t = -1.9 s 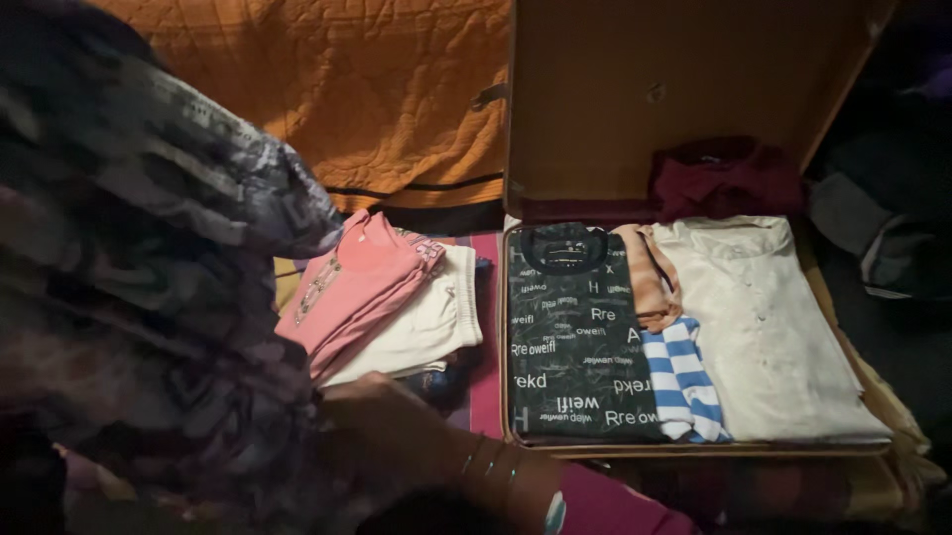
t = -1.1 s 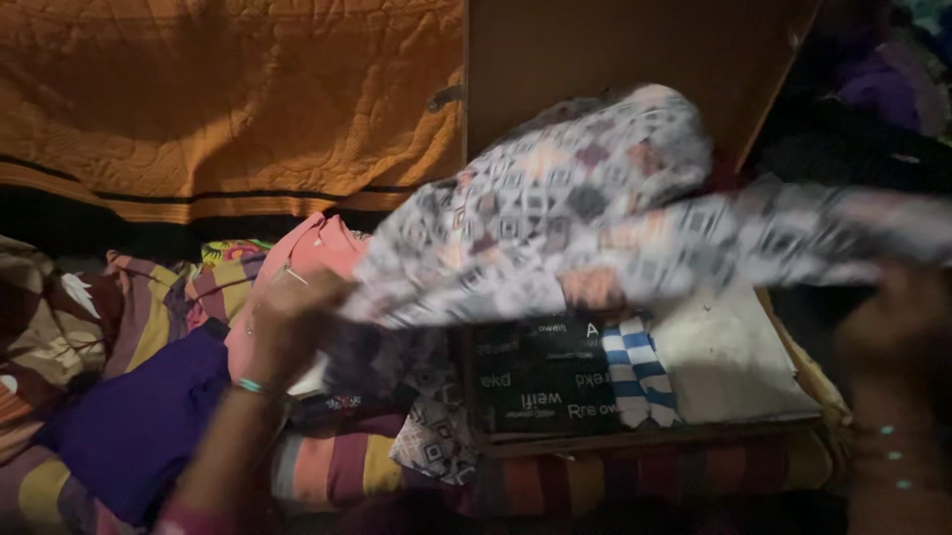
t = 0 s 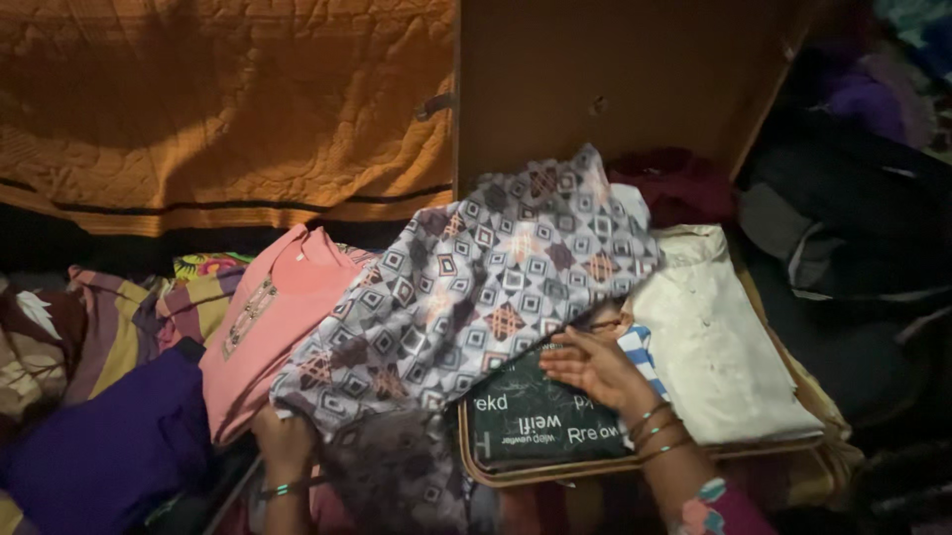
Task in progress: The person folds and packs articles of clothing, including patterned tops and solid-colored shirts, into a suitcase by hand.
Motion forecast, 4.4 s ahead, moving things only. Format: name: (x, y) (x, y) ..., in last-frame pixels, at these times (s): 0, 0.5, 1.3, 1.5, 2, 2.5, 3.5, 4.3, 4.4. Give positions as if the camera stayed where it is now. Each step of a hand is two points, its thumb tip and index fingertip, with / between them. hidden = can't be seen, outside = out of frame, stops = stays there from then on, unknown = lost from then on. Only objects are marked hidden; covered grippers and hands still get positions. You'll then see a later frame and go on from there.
geometric patterned shirt: (461, 297) (454, 306) (316, 268) (360, 153) (272, 90) (573, 230) (570, 353) (535, 366) (534, 359)
left hand: (298, 399)/(294, 398) (258, 390)/(308, 368) (142, 235)/(121, 216) (157, 176)/(140, 167) (254, 207)/(246, 213) (314, 316)/(319, 331) (323, 453)/(328, 411) (308, 330)/(317, 325) (331, 287)/(334, 284)
right hand: (571, 329)/(553, 341) (567, 331)/(563, 339) (736, 204)/(696, 194) (934, 141)/(858, 120) (865, 26)/(858, 27) (818, 303)/(850, 278) (864, 419)/(883, 404) (696, 267)/(702, 249) (700, 247)/(712, 225)

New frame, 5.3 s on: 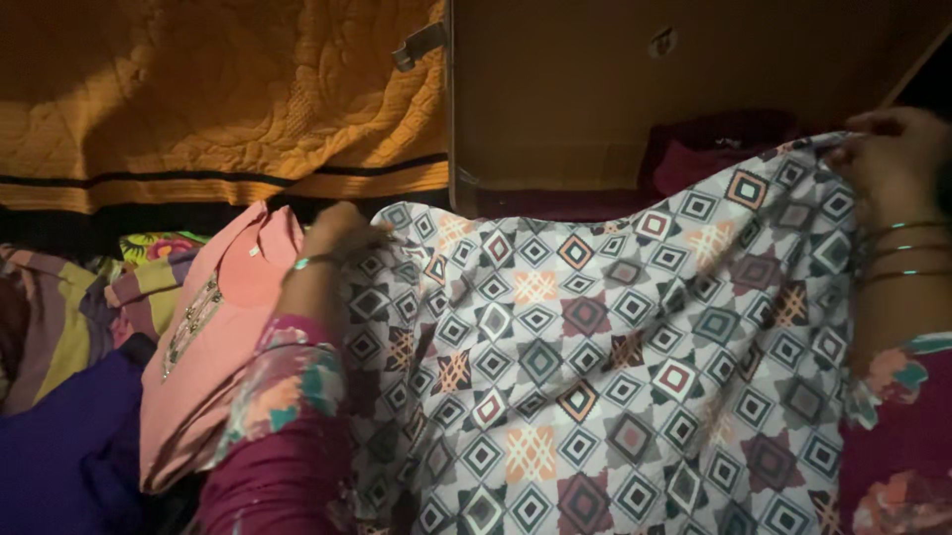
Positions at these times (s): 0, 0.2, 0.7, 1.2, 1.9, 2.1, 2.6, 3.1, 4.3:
geometric patterned shirt: (595, 364) (595, 365) (576, 343) (558, 361) (591, 354) (591, 367) (589, 352) (601, 356) (583, 371)
left hand: (392, 231)/(357, 233) (378, 237)/(356, 237) (299, 130)/(283, 141) (495, 357)/(483, 302) (388, 407)/(379, 391) (334, 409)/(328, 394) (365, 433)/(349, 431) (331, 440)/(350, 447) (316, 461)/(330, 425)
right hand: (842, 145)/(851, 119) (832, 168)/(858, 139) (857, 135)/(859, 126) (733, 344)/(754, 307) (883, 453)/(891, 439) (870, 467)/(932, 454) (863, 458)/outside (873, 449)/(931, 440) (928, 488)/(931, 451)

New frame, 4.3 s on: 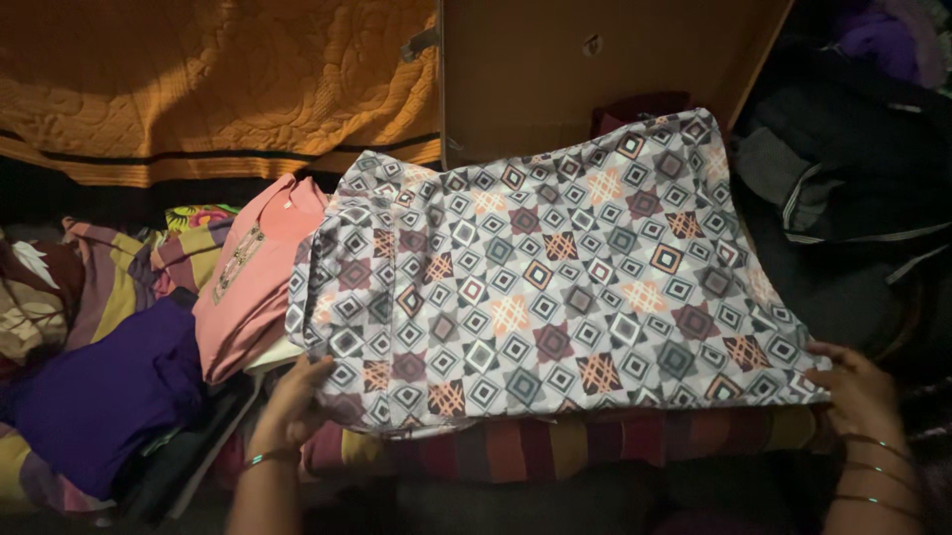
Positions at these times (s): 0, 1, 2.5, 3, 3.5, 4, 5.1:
left hand: (331, 359)/(340, 337) (333, 356)/(348, 330) (373, 308)/(380, 286) (366, 329)/(383, 330) (330, 332)/(346, 356) (317, 318)/(342, 324) (328, 312)/(337, 306)
right hand: (806, 369)/(809, 344) (830, 349)/(852, 326) (457, 361)/(429, 361) (455, 436)/(435, 414) (467, 444)/(441, 431) (467, 458)/(452, 451) (490, 489)/(500, 478)

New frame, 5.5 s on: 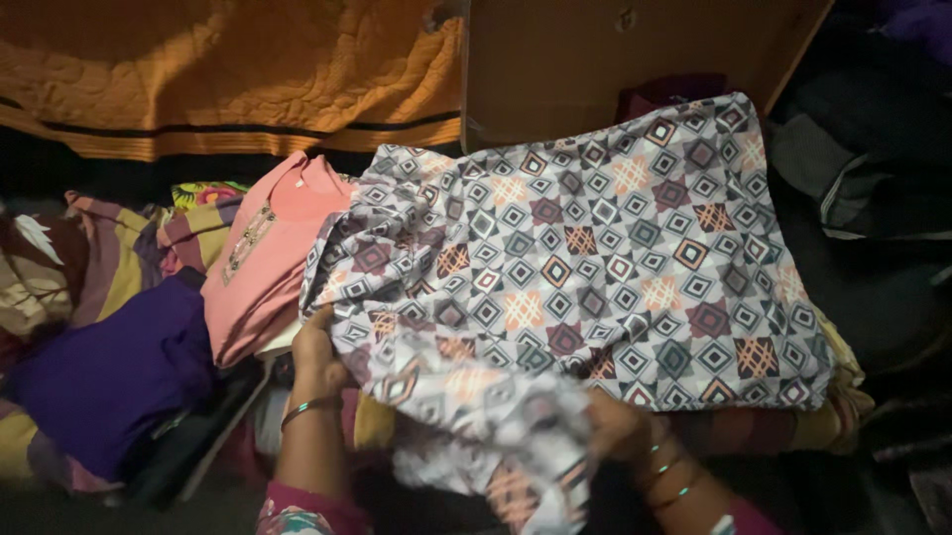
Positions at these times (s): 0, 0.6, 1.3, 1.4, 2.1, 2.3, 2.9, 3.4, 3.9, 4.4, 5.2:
geometric patterned shirt: (558, 282) (566, 281) (551, 273) (553, 274) (566, 277) (563, 277) (566, 270) (560, 274) (548, 276) (501, 284) (499, 283)
left hand: (330, 304)/(344, 295) (353, 313)/(370, 315) (363, 362)/(358, 363) (370, 371)/(365, 367) (349, 321)/(357, 317) (302, 312)/(308, 301) (324, 329)/(329, 335) (315, 328)/(314, 320) (431, 299)/(427, 285) (539, 315)/(537, 287) (554, 320)/(560, 311)
right hand: (554, 457)/(541, 443) (617, 497)/(588, 466) (820, 365)/(830, 363) (810, 376)/(817, 374) (818, 366)/(849, 348) (813, 361)/(844, 334) (837, 353)/(866, 330) (829, 363)/(839, 344) (776, 301)/(793, 279) (575, 356)/(567, 317) (675, 289)/(713, 252)

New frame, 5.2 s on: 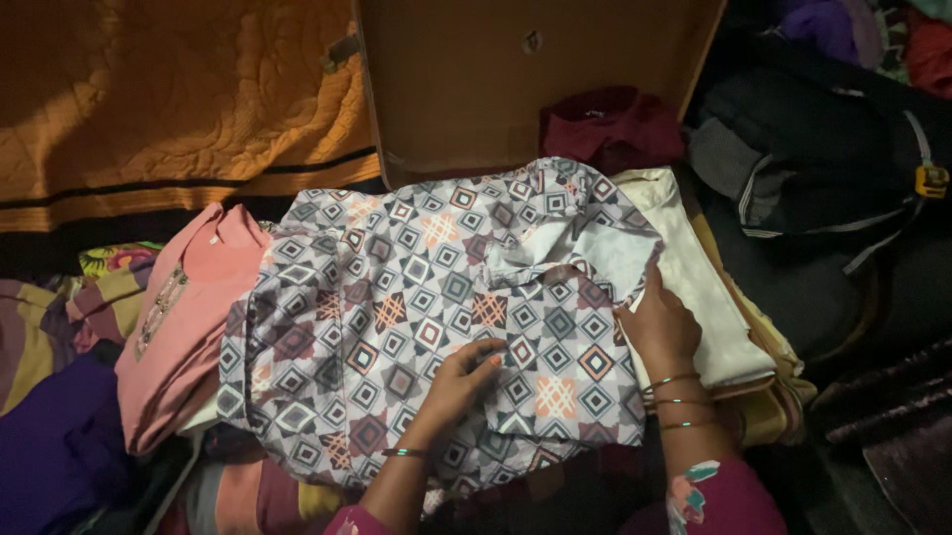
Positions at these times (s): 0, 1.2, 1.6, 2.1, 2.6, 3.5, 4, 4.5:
geometric patterned shirt: (439, 327) (427, 318) (429, 325) (435, 323) (427, 315) (446, 318) (459, 318) (463, 317)
left hand: (498, 360)/(505, 348) (505, 375)/(516, 361) (504, 380)/(517, 363) (531, 379)/(545, 360) (539, 376)/(548, 362) (520, 355)/(523, 343) stops
right hand: (615, 311)/(647, 269) (634, 215)/(649, 199) (596, 255)/(582, 242) (638, 217)/(632, 218) (640, 279)/(647, 238) (702, 317)/(703, 307) (685, 327)/(702, 282) (738, 303)/(736, 279)

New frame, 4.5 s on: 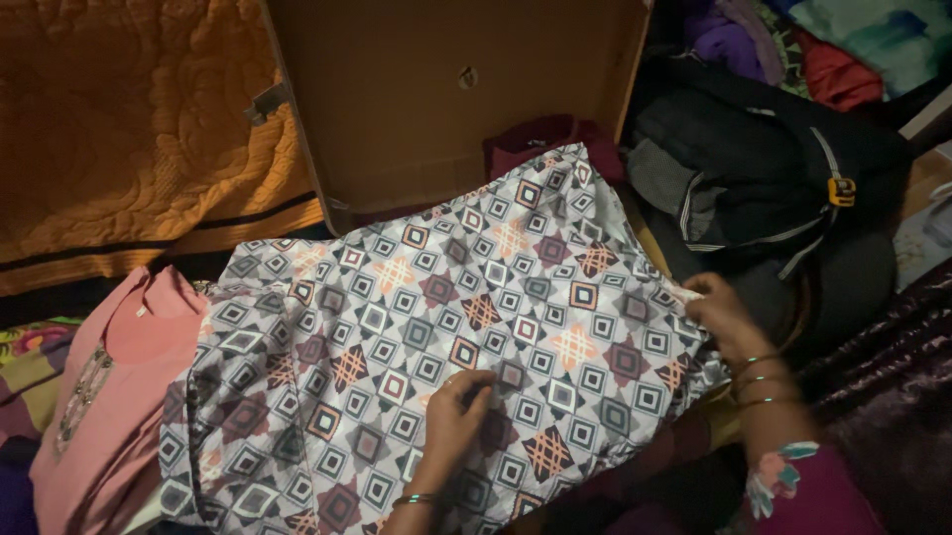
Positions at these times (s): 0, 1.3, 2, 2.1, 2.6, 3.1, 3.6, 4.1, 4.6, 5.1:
left hand: (487, 391)/(489, 377) (508, 379)/(511, 350) (510, 380)/(521, 357) stops
right hand: (686, 309)/(682, 286) (687, 345)/(681, 340) (701, 313)/(705, 306) (713, 327)/(709, 312) (684, 331)/(704, 324) (735, 331)/(756, 321) (667, 311)/(665, 292) (658, 280)/(673, 267) (642, 279)/(654, 272) (675, 242)/(676, 244)

